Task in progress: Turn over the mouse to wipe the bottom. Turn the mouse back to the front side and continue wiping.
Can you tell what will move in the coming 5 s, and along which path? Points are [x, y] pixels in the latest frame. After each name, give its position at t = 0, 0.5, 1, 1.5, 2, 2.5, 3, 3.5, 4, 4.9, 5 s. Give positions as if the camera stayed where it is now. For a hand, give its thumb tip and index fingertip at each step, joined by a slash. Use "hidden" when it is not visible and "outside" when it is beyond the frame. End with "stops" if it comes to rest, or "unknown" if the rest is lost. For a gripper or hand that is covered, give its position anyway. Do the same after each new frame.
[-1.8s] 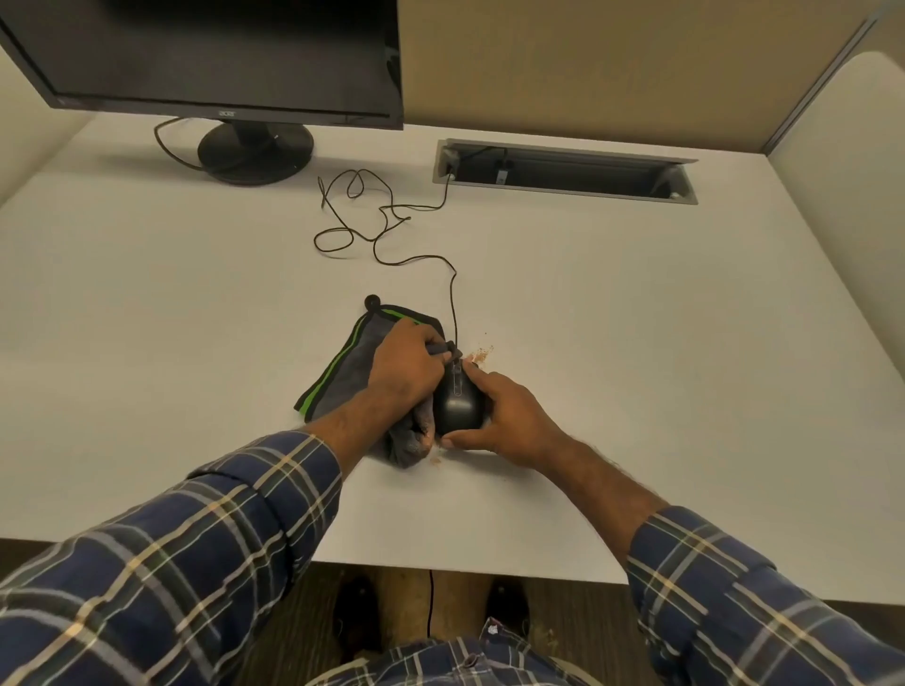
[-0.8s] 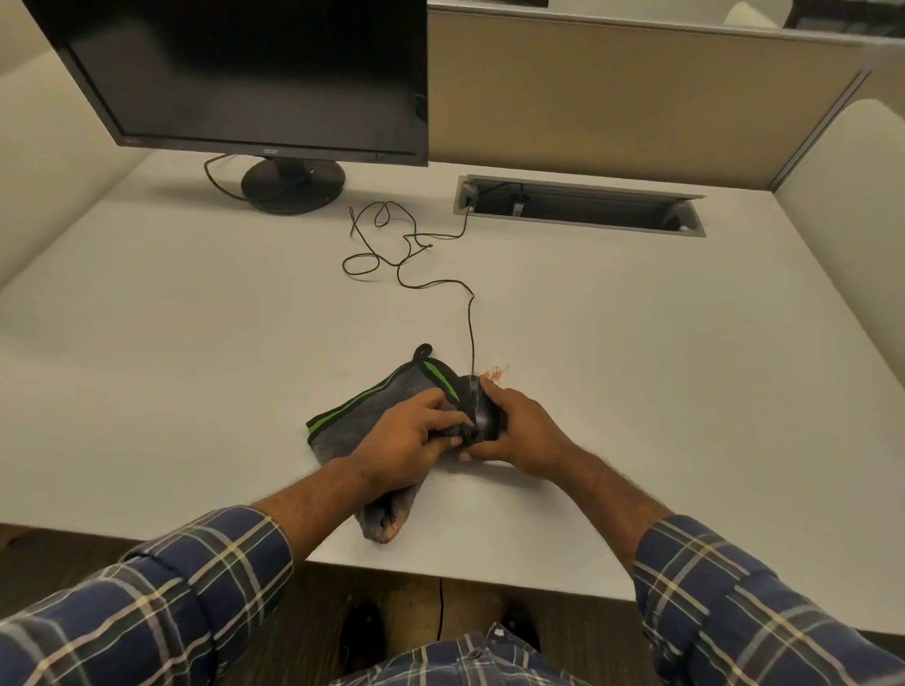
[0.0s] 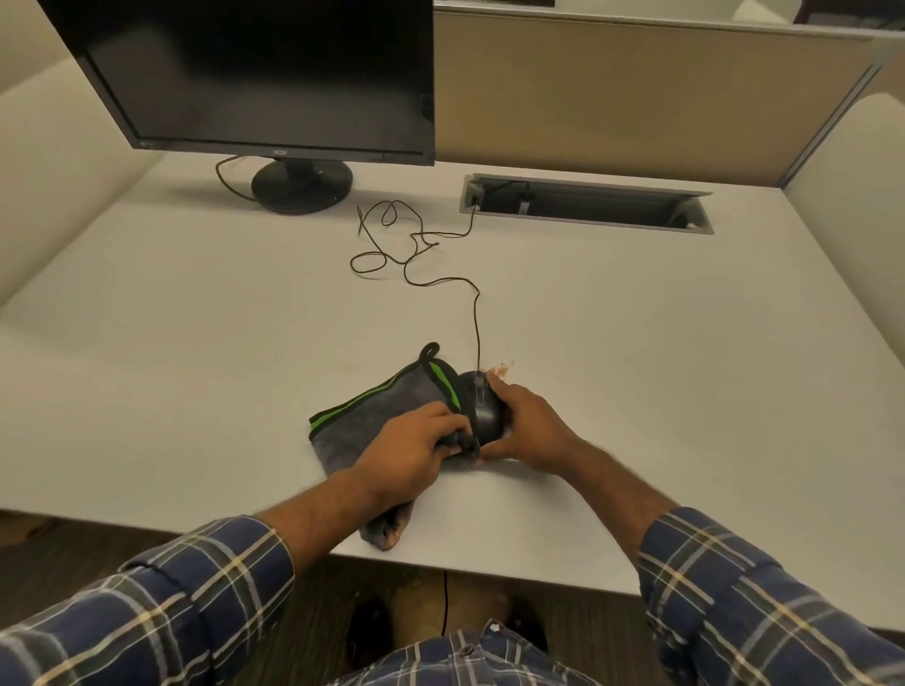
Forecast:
grey cloth with green trim: [375, 421] [354, 419] [365, 412] [377, 398] [367, 405] [382, 415] [394, 368] [563, 344] [603, 389] [602, 453] [607, 456]
left hand: [457, 439]/[473, 430] [438, 434]/[433, 378] [439, 433]/[452, 421] [440, 408]/[461, 379] [443, 410]/[458, 397] [433, 460]/[462, 437] [394, 288]/[418, 300] [469, 246]/[488, 265] [452, 389]/[449, 365] [485, 426]/[470, 372] [485, 426]/[470, 372]
right hand: [474, 458]/[479, 379] [471, 461]/[486, 372] [475, 460]/[488, 371] [471, 457]/[482, 374] [471, 460]/[485, 373] [473, 461]/[478, 376] [478, 368]/[508, 287] [593, 297]/[592, 280] [629, 425]/[621, 402] [553, 389]/[569, 364] [566, 388]/[565, 372]

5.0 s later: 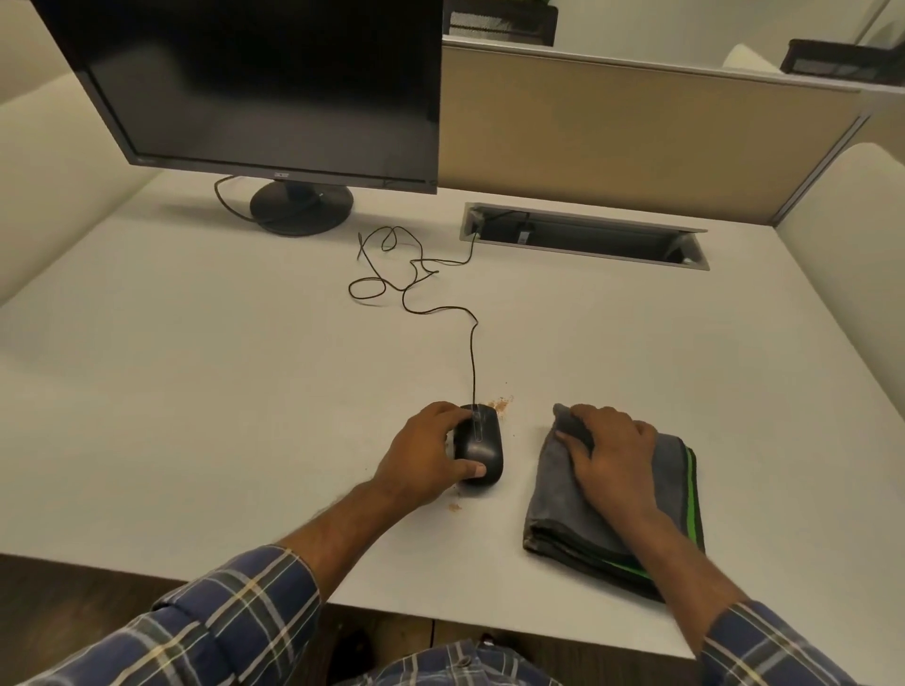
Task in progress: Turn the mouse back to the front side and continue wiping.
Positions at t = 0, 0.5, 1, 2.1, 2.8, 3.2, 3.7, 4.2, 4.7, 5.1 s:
grey cloth with green trim: [608, 502] [600, 513] [583, 477] [572, 460] [578, 476] [579, 489] [579, 506] [576, 488] [586, 512] [579, 502]
right hand: [567, 429]/[566, 412] [497, 478]/[494, 451] [500, 420]/[483, 418] [489, 398]/[474, 402] [483, 424]/[469, 425] [484, 448]/[473, 453] [483, 461]/[470, 456] [503, 409]/[489, 409] [506, 438]/[499, 429] [509, 421]/[498, 417]

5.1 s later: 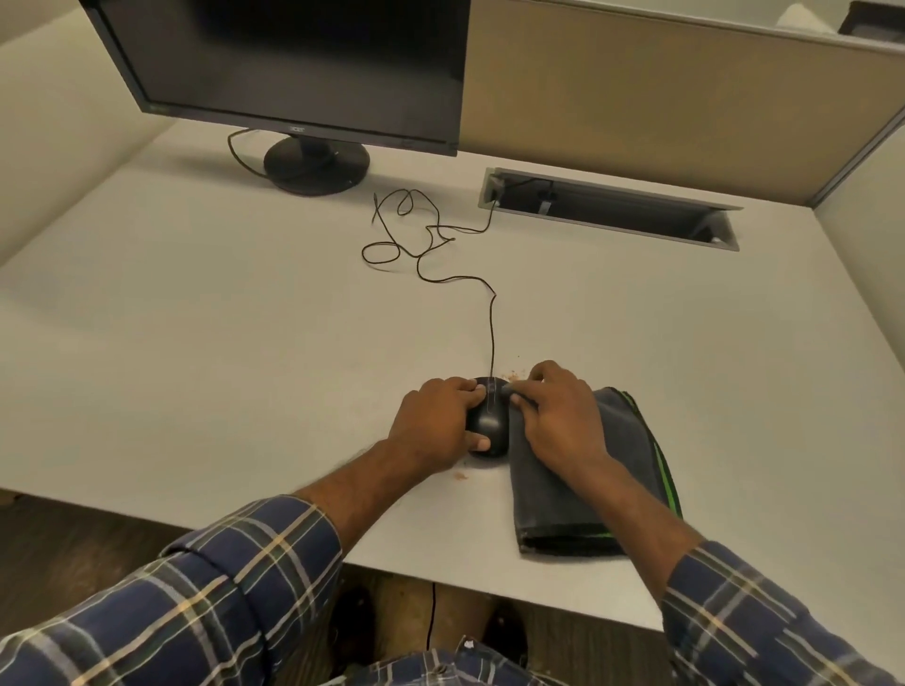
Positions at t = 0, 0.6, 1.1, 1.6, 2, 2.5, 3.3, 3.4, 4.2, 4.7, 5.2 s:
grey cloth with green trim: [585, 477] [574, 468] [577, 504] [575, 508] [594, 549] [568, 497] [560, 523] [549, 523] [504, 518] [371, 457] [358, 438]
black wired mouse: [489, 417] [483, 412] [485, 413] [487, 421] [493, 425] [487, 424] [482, 421] [478, 419] [464, 402] [464, 402] [474, 407]
left hand: [489, 437]/[484, 378] [488, 434]/[484, 376] [488, 435]/[482, 379] [481, 435]/[483, 380] [482, 436]/[484, 381] [482, 434]/[484, 380] [485, 437]/[483, 382] [485, 443]/[484, 383] [466, 396]/[479, 358] [389, 429]/[405, 343] [425, 435]/[419, 369]
right hand: [519, 392]/[508, 388] [505, 383]/[493, 385] [499, 424]/[489, 421] [515, 411]/[503, 404] [496, 466]/[486, 457] [522, 394]/[510, 392] [538, 419]/[545, 403] [520, 420]/[530, 405] [482, 457]/[502, 421] [399, 374]/[421, 352] [468, 422]/[472, 393]

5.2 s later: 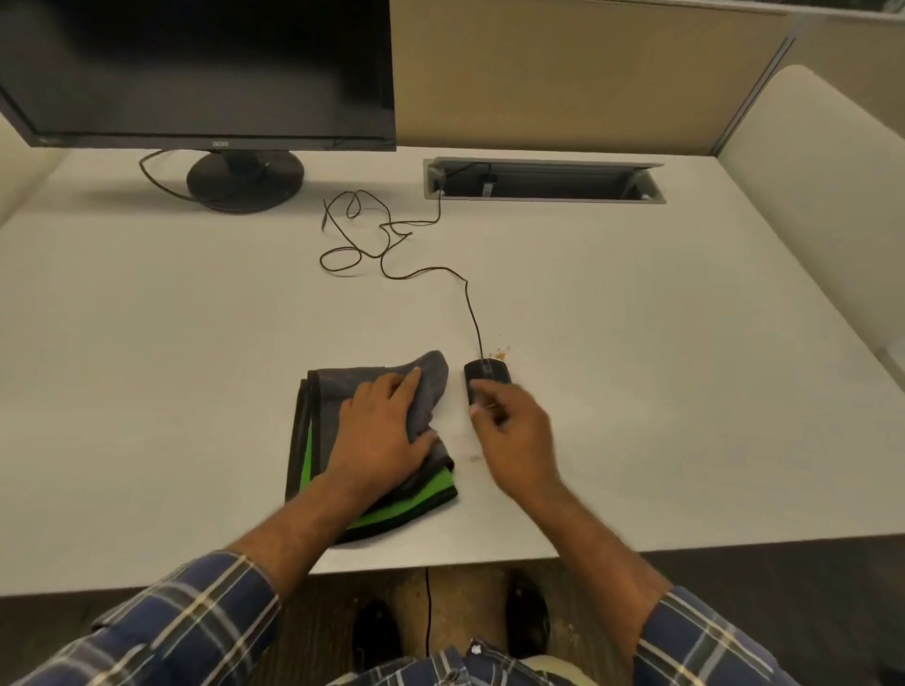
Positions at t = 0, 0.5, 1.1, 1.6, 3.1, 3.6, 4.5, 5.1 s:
grey cloth with green trim: [371, 446] [416, 454] [401, 475] [419, 457] [383, 432] [405, 424] [402, 407] [396, 414]
left hand: [437, 428]/[416, 365] [459, 426]/[475, 371] [445, 463]/[477, 422] [471, 431]/[478, 373] [447, 406]/[445, 355] [463, 390]/[481, 359] [472, 384]/[482, 345] [464, 380]/[473, 343]
right hand: [478, 405]/[475, 376] [478, 432]/[492, 371] [483, 429]/[495, 365] [480, 431]/[490, 373] [481, 436]/[496, 369] [481, 431]/[492, 373] [479, 431]/[497, 364] [480, 430]/[499, 364]

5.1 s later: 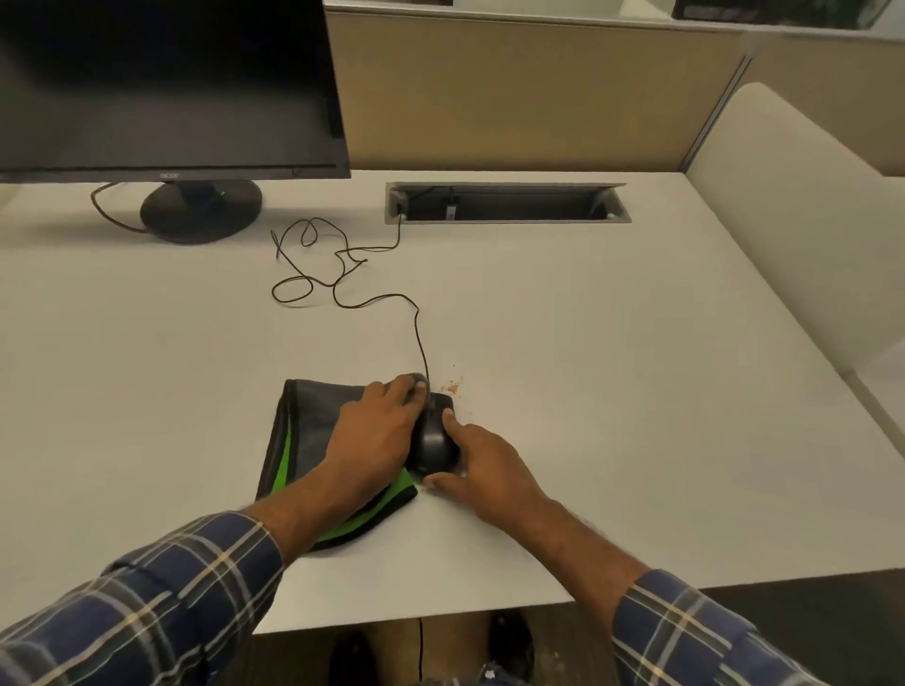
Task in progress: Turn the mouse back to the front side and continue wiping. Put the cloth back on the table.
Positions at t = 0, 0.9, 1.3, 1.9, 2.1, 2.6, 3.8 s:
grey cloth with green trim: [337, 455] [333, 506] [329, 516] [310, 513] [325, 489] [355, 390] [575, 280]
left hand: [410, 417]/[420, 376] [386, 466]/[400, 425] [385, 469]/[399, 440] [365, 470]/[382, 441] [348, 433]/[353, 385] [319, 329]/[255, 305] [518, 278]/[503, 264]
right hand: [423, 471]/[445, 398] [425, 472]/[447, 399] [424, 473]/[446, 401] [425, 477]/[447, 402] [416, 458]/[452, 384] [324, 486]/[350, 381] [622, 275]/[625, 257]

